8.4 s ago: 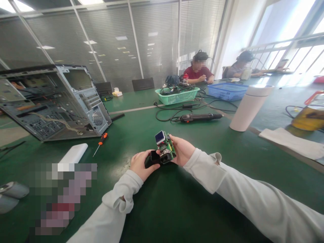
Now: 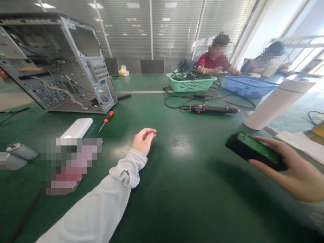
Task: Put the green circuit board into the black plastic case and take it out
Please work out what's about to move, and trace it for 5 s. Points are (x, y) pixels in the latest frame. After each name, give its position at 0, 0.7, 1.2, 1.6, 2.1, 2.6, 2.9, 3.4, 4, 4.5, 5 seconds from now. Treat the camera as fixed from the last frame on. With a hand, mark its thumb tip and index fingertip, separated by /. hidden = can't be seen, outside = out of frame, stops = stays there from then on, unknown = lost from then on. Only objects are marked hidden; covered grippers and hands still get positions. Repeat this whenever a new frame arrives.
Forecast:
green circuit board with display: hidden (169, 135) (170, 138) (171, 139) (170, 142) (169, 139) (169, 138) (171, 135) (170, 140) (162, 139) (166, 132)
black plastic case: hidden (170, 136) (171, 136) (173, 141) (171, 140) (169, 141) (168, 140) (171, 141) (169, 144) (158, 143) (164, 145)
left hand: (153, 134)/(156, 132) (158, 130)/(159, 130) (155, 131)/(158, 139) (158, 130)/(156, 144) (155, 129)/(158, 143) (168, 147)/(163, 136) (165, 145)/(162, 133) (167, 142)/(163, 137) (166, 150)/(163, 139) (166, 150)/(163, 138) (167, 150)/(162, 140)

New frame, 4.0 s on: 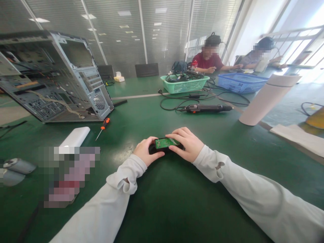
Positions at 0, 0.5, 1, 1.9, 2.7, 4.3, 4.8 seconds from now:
green circuit board with display: (166, 143) (158, 143) (161, 136) (169, 153) (178, 155) (199, 153) (237, 155)
black plastic case: (165, 147) (155, 147) (161, 148) (158, 145) (156, 143) (163, 142) (163, 142)
right hand: (169, 146)/(166, 137) (158, 146)/(159, 140) (163, 134)/(161, 129) (170, 141)/(169, 141) (172, 143)/(160, 146) (199, 158)/(194, 144) unknown

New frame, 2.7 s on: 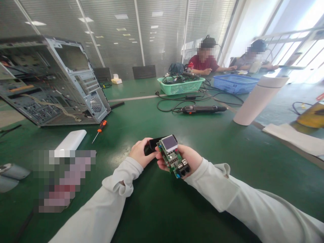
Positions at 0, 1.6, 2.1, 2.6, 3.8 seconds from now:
green circuit board with display: (173, 157) (193, 154) (228, 155) (292, 157) (292, 157)
black plastic case: (153, 145) (159, 143) (159, 143) (159, 143) (166, 144)
left hand: (156, 153)/(155, 143) (155, 151)/(151, 142) (155, 151)/(151, 141) (153, 151)/(152, 140) (148, 140)/(153, 138)
right hand: (167, 144)/(156, 148) (194, 159)/(188, 145) unknown

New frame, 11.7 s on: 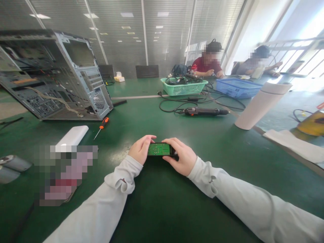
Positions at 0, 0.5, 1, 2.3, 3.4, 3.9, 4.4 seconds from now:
green circuit board with display: (159, 149) (162, 146) (164, 141) (160, 141) (165, 142) (162, 144) (161, 140)
black plastic case: (160, 151) (163, 147) (164, 145) (162, 143) (166, 146) (159, 149) (155, 148)
left hand: (149, 136)/(156, 138) (150, 145)/(159, 138) (158, 149)/(157, 131) (147, 135)/(150, 154) (154, 151)/(157, 134) (161, 154)/(158, 142) (162, 153)/(157, 143)
right hand: (167, 156)/(164, 143) (171, 152)/(167, 140) (171, 149)/(170, 136) (173, 136)/(176, 153) (173, 149)/(172, 137) (162, 149)/(160, 138) (158, 142)/(157, 138)

